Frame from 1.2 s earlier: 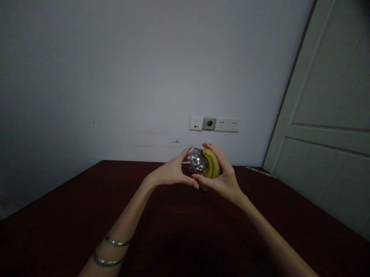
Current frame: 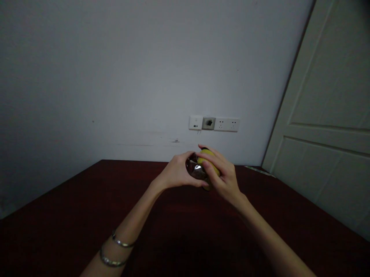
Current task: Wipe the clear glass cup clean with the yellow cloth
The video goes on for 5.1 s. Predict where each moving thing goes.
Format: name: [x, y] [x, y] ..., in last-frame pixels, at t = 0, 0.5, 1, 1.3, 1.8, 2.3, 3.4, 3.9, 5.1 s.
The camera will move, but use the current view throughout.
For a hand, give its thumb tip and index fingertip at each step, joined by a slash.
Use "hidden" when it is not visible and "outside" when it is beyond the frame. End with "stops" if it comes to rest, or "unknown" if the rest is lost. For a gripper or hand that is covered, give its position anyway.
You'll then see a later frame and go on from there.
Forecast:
clear glass cup: [196, 166] [193, 164] [194, 164] [196, 161] [193, 169] [183, 160] [185, 164] [195, 174] [187, 169]
yellow cloth with dark backing: [209, 161] [202, 158] [209, 164] [207, 170] [200, 162] [186, 167] [198, 161] [199, 162] [204, 173]
left hand: [207, 184]/[202, 159] [202, 178]/[199, 160] [207, 179]/[202, 159] [207, 171]/[204, 160] [191, 152]/[203, 160] [184, 150]/[192, 157] [182, 149]/[192, 157] [193, 158]/[201, 169] [186, 152]/[193, 166]
right hand: [204, 165]/[196, 155] [199, 167]/[190, 160] [205, 164]/[197, 158] [209, 154]/[204, 146] [199, 165]/[198, 149] [184, 179]/[180, 162] [200, 172]/[193, 161] [200, 170]/[191, 160] [202, 160]/[196, 157]

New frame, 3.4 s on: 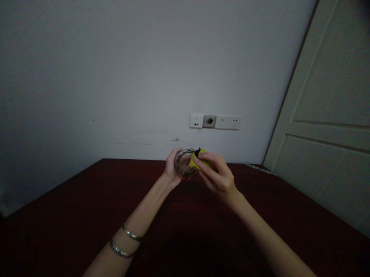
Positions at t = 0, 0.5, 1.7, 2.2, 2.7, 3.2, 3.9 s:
clear glass cup: [185, 162] [195, 173] [187, 168] [188, 172] [187, 157] [185, 157] [183, 157]
yellow cloth with dark backing: [198, 160] [199, 161] [204, 172] [192, 164] [200, 161] [201, 160] [197, 158]
left hand: [182, 148]/[192, 156] [193, 156]/[201, 168] [186, 151]/[193, 165] [189, 152]/[192, 165] [187, 147]/[189, 157] unknown
right hand: [200, 171]/[193, 160] [200, 169]/[191, 159] [202, 159]/[196, 155] [197, 172]/[189, 162] [186, 181]/[179, 177] [188, 180]/[181, 177] [201, 171]/[193, 165]

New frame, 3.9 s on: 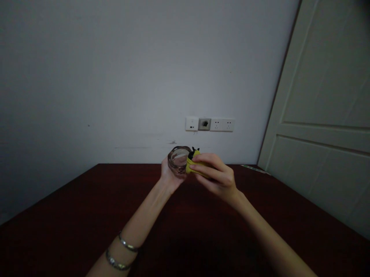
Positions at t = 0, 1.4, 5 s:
left hand: [180, 154]/[187, 152] [180, 156]/[183, 162] unknown
right hand: [197, 175]/[189, 168] [184, 185]/[177, 175] [181, 187]/[174, 178]

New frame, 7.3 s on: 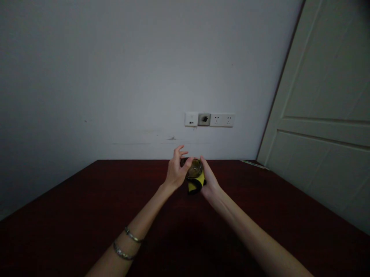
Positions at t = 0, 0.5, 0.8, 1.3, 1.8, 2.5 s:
yellow cloth with dark backing: [196, 182] [207, 168] [203, 166] [205, 167] [200, 163] [200, 166]
left hand: [191, 157]/[185, 146] [202, 174]/[194, 154] [197, 174]/[189, 153] [195, 185]/[194, 160] [195, 182]/[190, 158] [194, 182]/[189, 159]
right hand: [199, 157]/[195, 159] [207, 149]/[200, 148] [203, 151]/[202, 151] [200, 154]/[198, 157] [201, 152]/[193, 151] [201, 152]/[192, 153]

